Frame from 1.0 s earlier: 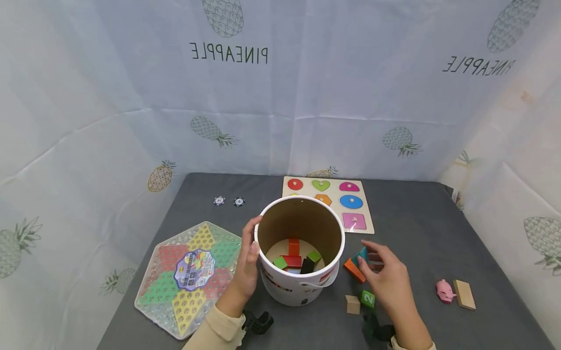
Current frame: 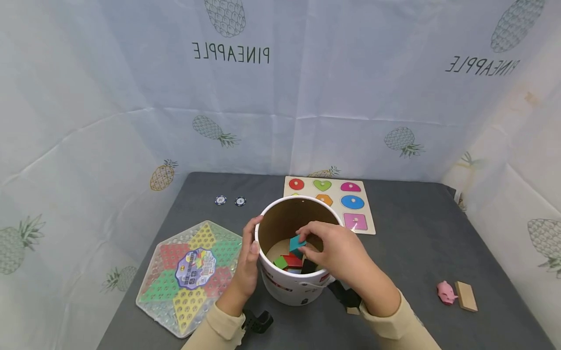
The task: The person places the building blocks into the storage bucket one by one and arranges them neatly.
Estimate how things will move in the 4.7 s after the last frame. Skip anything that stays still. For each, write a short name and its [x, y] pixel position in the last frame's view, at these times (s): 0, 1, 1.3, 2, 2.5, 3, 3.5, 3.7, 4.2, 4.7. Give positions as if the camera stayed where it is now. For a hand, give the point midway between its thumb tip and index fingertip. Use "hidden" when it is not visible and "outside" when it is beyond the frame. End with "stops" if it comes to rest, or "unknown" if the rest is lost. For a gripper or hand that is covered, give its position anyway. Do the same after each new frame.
teal wooden block: [297, 245] [302, 271] stops
orange wooden block: hidden [355, 268] [353, 268] [351, 224] [300, 231] [289, 257] [306, 246] stops
green number cube: [367, 299] [367, 299] [367, 299] [367, 299] [367, 299] [367, 299] [367, 299] [368, 298] [375, 279] [350, 229]
right hand: [300, 251] [352, 273] [352, 274] [350, 227] [299, 238] [295, 245] [370, 260] [370, 296] [373, 284] [348, 234]

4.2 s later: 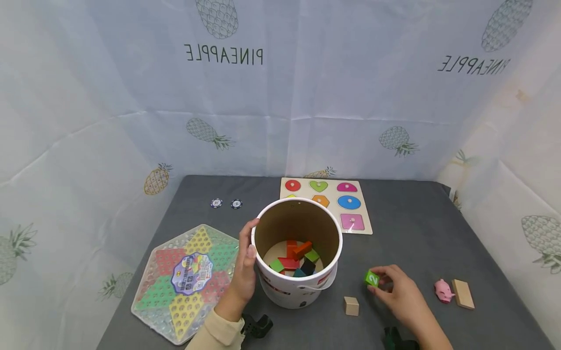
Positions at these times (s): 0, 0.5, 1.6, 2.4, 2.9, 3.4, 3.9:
green number cube: [373, 279] [347, 231] [280, 264] stops
plain wooden cube: [352, 306] [352, 306] [352, 306] [351, 308] [355, 311] [372, 276] [320, 229]
right hand: [371, 284] [344, 236] [333, 237] [341, 315] [350, 317] [366, 277] [321, 236]

